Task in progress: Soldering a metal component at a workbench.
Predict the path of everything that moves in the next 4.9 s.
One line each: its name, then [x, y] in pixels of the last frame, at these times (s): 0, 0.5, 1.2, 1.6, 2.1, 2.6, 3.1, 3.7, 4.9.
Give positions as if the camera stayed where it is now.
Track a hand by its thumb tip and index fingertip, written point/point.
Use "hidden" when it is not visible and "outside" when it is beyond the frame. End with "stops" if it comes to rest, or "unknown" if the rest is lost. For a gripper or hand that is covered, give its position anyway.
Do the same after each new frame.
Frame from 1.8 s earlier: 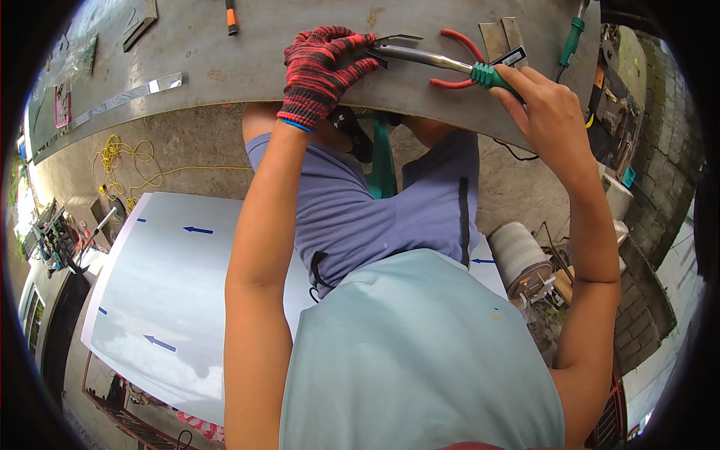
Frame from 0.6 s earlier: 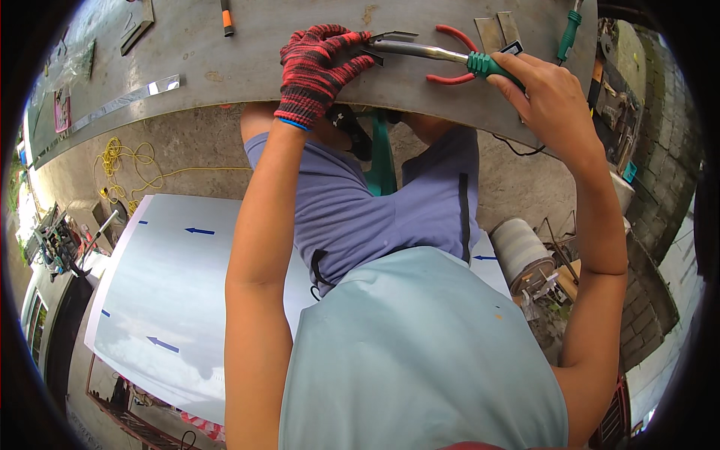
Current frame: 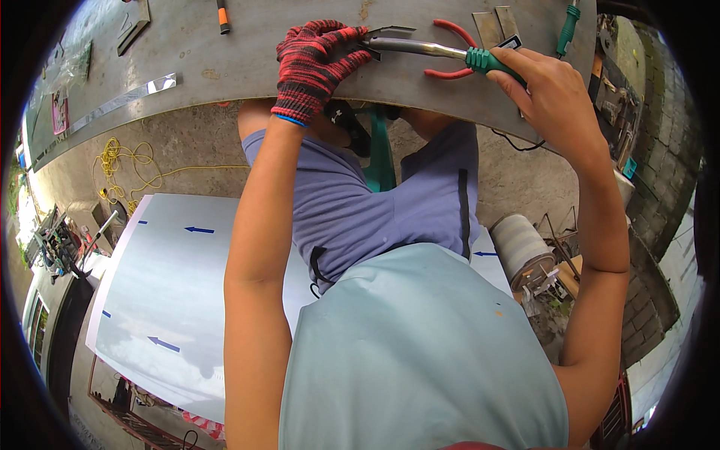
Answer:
large green-handled soldering iron: [477, 60] [470, 56] [476, 56] [468, 55] [470, 53] [483, 61] [479, 57] [480, 53] [663, 74]
right hand: [496, 72]/[499, 57] [490, 68]/[496, 53] [499, 68]/[500, 51] [492, 65]/[493, 48] [491, 64]/[492, 45] [505, 71]/[507, 55] [502, 67]/[504, 51] [501, 65]/[502, 47] [633, 84]/[640, 75]

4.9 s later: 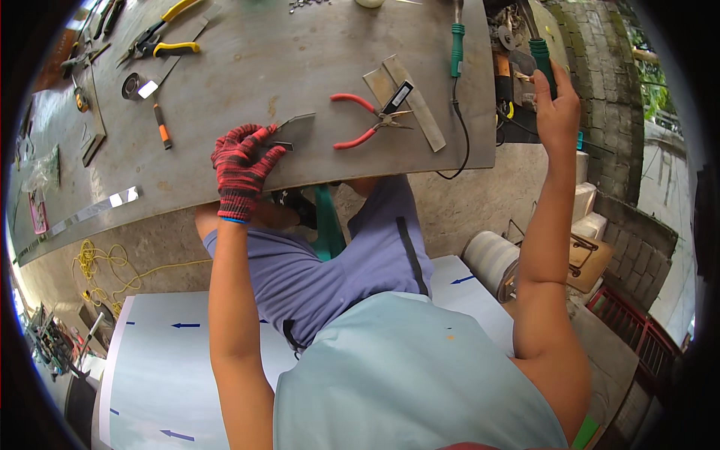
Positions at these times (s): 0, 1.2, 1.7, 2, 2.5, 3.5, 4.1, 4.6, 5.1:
large green-handled soldering iron: [539, 51] [491, 37] [483, 34] [490, 37] stops
bent sheet-metal component: [281, 128] [283, 127] [278, 129] [285, 124] [283, 124] [296, 230] [281, 265] [296, 262] [289, 272]
left hand: [281, 154]/[272, 128] [286, 148]/[275, 122] [283, 152]/[269, 127] [288, 149]/[276, 122] [287, 147]/[274, 119] [307, 248]/[245, 209] [292, 280]/[252, 237] [285, 265]/[286, 246] [283, 269]/[277, 254]
right hand: [531, 72]/[537, 59] [496, 50]/[508, 43] [496, 52]/[506, 45] [509, 56]/[516, 50] [330, 113]/[324, 96] [337, 209]/[333, 213] [326, 253]/[316, 265] [311, 259]/[305, 265] [304, 268]/[297, 277]

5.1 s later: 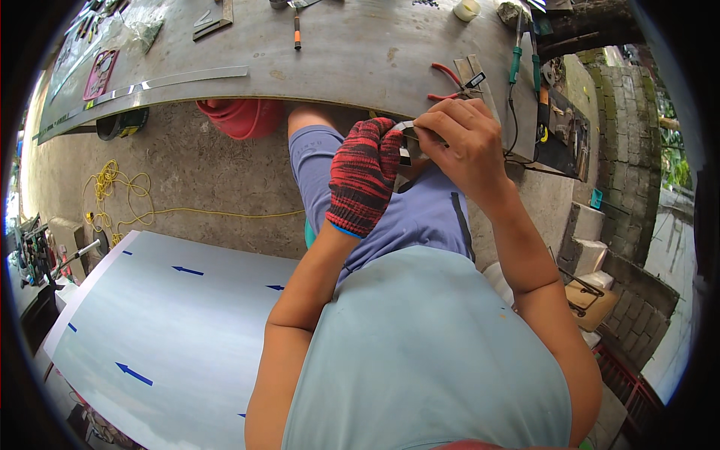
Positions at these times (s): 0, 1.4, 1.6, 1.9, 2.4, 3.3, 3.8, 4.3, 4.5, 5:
bent sheet-metal component: [405, 135] [414, 174] [414, 175] [419, 179] [423, 161] [428, 161] [425, 164] [417, 158] [414, 155] [408, 149]
left hand: [396, 135]/[391, 127] [396, 180]/[412, 158] [396, 180]/[411, 160] [403, 186]/[421, 168] [409, 178]/[424, 151] [418, 179]/[425, 138] [432, 201]/[425, 138] [427, 191]/[414, 136] [426, 188]/[414, 131] [421, 174]/[408, 121]
right hand: [423, 130]/[423, 125] [436, 177]/[433, 169] [436, 182]/[435, 173] [434, 184]/[432, 173] [435, 170]/[433, 158] [444, 162]/[445, 152] [441, 163]/[440, 151] [447, 156]/[428, 145] [454, 152]/[424, 141] [442, 148]/[422, 139]

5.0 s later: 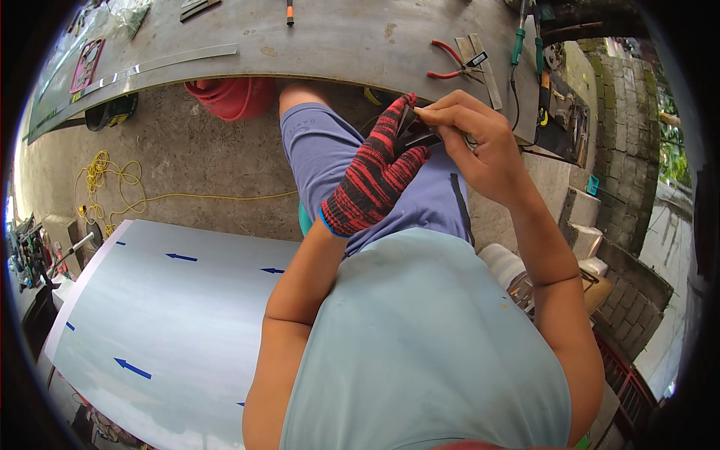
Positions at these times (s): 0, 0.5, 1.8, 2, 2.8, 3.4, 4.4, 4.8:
bent sheet-metal component: [409, 127] [408, 144] [407, 127] [409, 129] [405, 119] [397, 108] [384, 125] [382, 121]
left hand: [423, 154]/[409, 98] [424, 169]/[426, 115] [411, 160]/[402, 97] [412, 156]/[407, 97] [422, 149]/[404, 90] [383, 128]/[385, 95] stops
right hand: [446, 127]/[426, 116] [435, 134]/[427, 127] [436, 133]/[430, 117] [431, 131]/[427, 114] [420, 127]/[419, 111] [419, 124]/[415, 99] [417, 132]/[415, 120] [416, 135]/[408, 123]

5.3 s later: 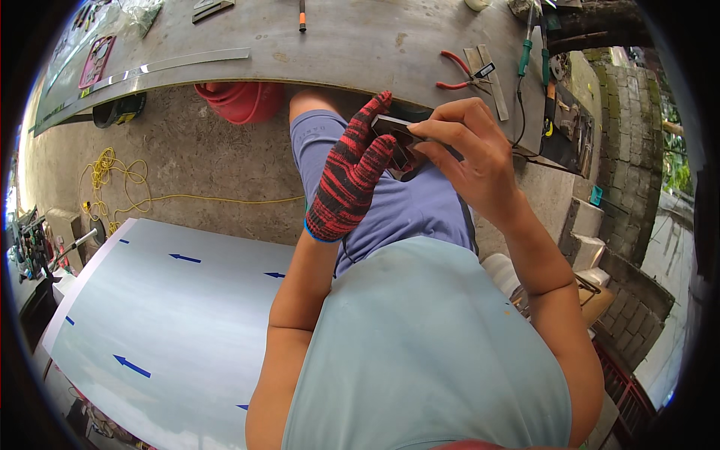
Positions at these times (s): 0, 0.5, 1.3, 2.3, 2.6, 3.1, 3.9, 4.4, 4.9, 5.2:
bent sheet-metal component: [393, 128] [399, 125] [406, 122] [412, 106] [418, 95] [412, 85] [412, 83] [414, 81] [405, 86] [406, 94]
left hand: [388, 135]/[388, 102] [380, 128]/[395, 105] [385, 128]/[386, 91] [399, 99]/[397, 78] [409, 88]/[404, 77] [413, 76]/[402, 70] [395, 88]/[397, 76] [396, 87]/[399, 79] [391, 98]/[392, 77] [397, 111]/[395, 83]
right hand: [426, 145]/[422, 131] [429, 141]/[429, 124] [437, 140]/[434, 127] [441, 130]/[441, 116] [443, 126]/[444, 111] [442, 118]/[443, 108] [422, 105]/[429, 83] [419, 103]/[424, 81] [416, 107]/[424, 85] [418, 107]/[424, 94]

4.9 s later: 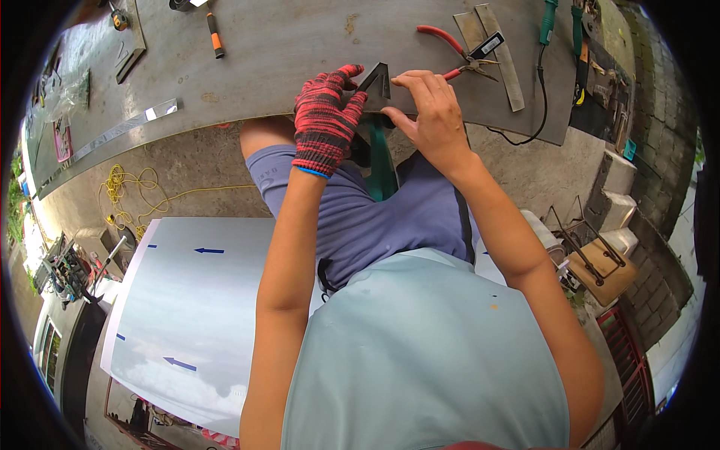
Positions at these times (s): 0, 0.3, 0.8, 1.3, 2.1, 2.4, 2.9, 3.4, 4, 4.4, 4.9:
bent sheet-metal component: [377, 78] [377, 94] [373, 92] [375, 95] [374, 76] [376, 76] [372, 75] [378, 73] [376, 84] stops
left hand: [361, 98]/[358, 69] [369, 115]/[361, 79] [364, 114]/[367, 81] [364, 108]/[368, 78] [365, 94]/[369, 65] [363, 90]/[365, 60] [361, 87]/[363, 63] [363, 93]/[377, 70] [365, 107]/[378, 83] stops
right hand: [392, 109]/[398, 81] [396, 108]/[399, 93] [387, 106]/[388, 97] [391, 108]/[392, 96] [405, 96]/[404, 86] [405, 92]/[406, 83] [392, 85]/[394, 80] [391, 89]/[395, 84] [456, 23]/[453, 20] outside outside

